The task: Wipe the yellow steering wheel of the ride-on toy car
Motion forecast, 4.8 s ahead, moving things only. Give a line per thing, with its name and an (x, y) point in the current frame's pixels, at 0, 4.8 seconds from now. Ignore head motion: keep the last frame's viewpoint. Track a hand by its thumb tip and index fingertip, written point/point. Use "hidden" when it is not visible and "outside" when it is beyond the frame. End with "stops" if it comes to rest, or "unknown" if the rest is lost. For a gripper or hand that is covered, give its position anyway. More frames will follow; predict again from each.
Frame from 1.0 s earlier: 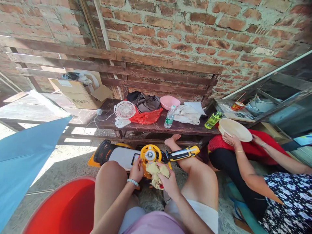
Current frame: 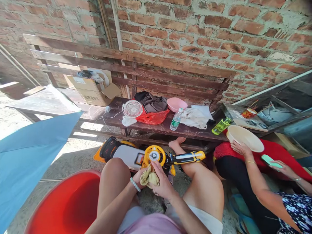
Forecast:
pale yellow cloth: (149, 177) (143, 163)
right hand: (151, 182)/(149, 166) (145, 165)/(138, 166)

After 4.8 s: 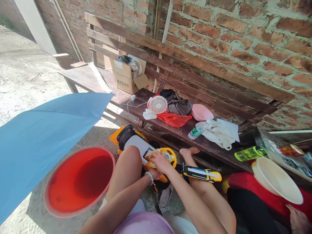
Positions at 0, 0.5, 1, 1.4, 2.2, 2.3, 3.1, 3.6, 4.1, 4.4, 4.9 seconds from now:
pale yellow cloth: (153, 160) (162, 150) (157, 168) (165, 160) (164, 165) (162, 167) (168, 150) (169, 170) (167, 158) (170, 151) (161, 171)
right hand: (155, 163)/(148, 161) (165, 153)/(160, 150) (161, 172)/(155, 169) (169, 166)/(162, 157) (165, 171)/(164, 167) (162, 176)/(160, 170) (168, 156)/(167, 147) (165, 175)/(168, 166) (169, 164)/(167, 153) (167, 156)/(163, 148) (165, 178)/(157, 171)

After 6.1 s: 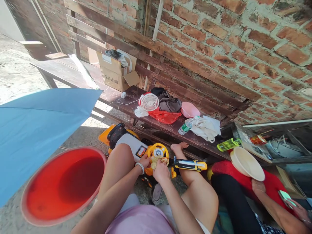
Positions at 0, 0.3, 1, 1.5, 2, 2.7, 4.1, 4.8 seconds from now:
pale yellow cloth: (158, 162) (149, 171) (183, 163) (195, 162) (189, 161) (185, 170) (196, 169) (179, 158)
left hand: (153, 156)/(152, 157) (154, 155)/(152, 156) (151, 155)/(150, 156) (151, 155)/(151, 156) (151, 155)/(151, 156) (150, 155)/(150, 156) (150, 157)/(148, 151) (152, 163)/(153, 153)
right hand: (155, 170)/(157, 163) (149, 177)/(147, 170) (183, 170)/(179, 158) (192, 164)/(189, 160) (190, 166)/(186, 159) (188, 177)/(187, 165) (196, 171)/(198, 165) (181, 161)/(178, 160)

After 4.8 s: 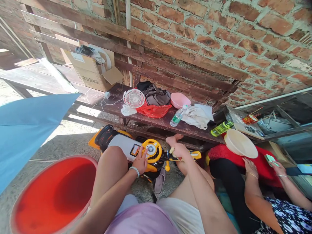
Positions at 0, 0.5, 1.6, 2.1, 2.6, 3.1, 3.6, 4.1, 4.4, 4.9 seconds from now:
pale yellow cloth: (173, 151) (188, 151) (193, 161) (173, 163) (185, 158) (174, 166) (172, 150) (169, 157) (173, 159) (166, 151)
left hand: (146, 160)/(146, 150) (147, 160)/(147, 150) (147, 159)/(146, 149) (147, 159)/(147, 149) (146, 160)/(146, 149) (146, 159)/(146, 149) (146, 160)/(146, 149) (147, 160)/(146, 150) (146, 161)/(146, 150) (147, 167)/(153, 157)
right hand: (174, 153)/(172, 152) (190, 150)/(188, 149) (194, 160)/(197, 155) (172, 170)/(171, 159) (184, 159)/(186, 155) (175, 166)/(173, 157) (173, 153)/(171, 149) (169, 162)/(165, 153) (175, 167)/(170, 158) (167, 156)/(165, 150)

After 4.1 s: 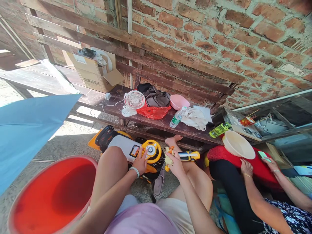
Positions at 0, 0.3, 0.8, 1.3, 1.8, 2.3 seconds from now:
pale yellow cloth: (169, 157) (173, 160) (166, 151) (168, 148) (172, 152) (185, 153)
left hand: (147, 161)/(146, 151) (146, 161)/(147, 150) (147, 168)/(153, 158) (145, 167)/(152, 158) stops
right hand: (169, 163)/(165, 153) (175, 168)/(170, 158) (167, 156)/(165, 150) (169, 145)/(169, 143) (175, 157)/(171, 152) (187, 157)/(184, 153)

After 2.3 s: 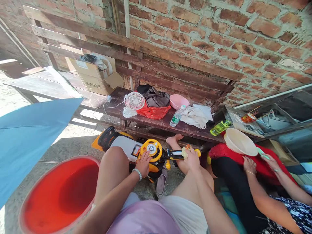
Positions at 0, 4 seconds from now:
pale yellow cloth: (186, 151) (153, 150)
left hand: (146, 167)/(152, 158) (144, 151)/(145, 150)
right hand: (188, 156)/(185, 152) (155, 157)/(153, 147)

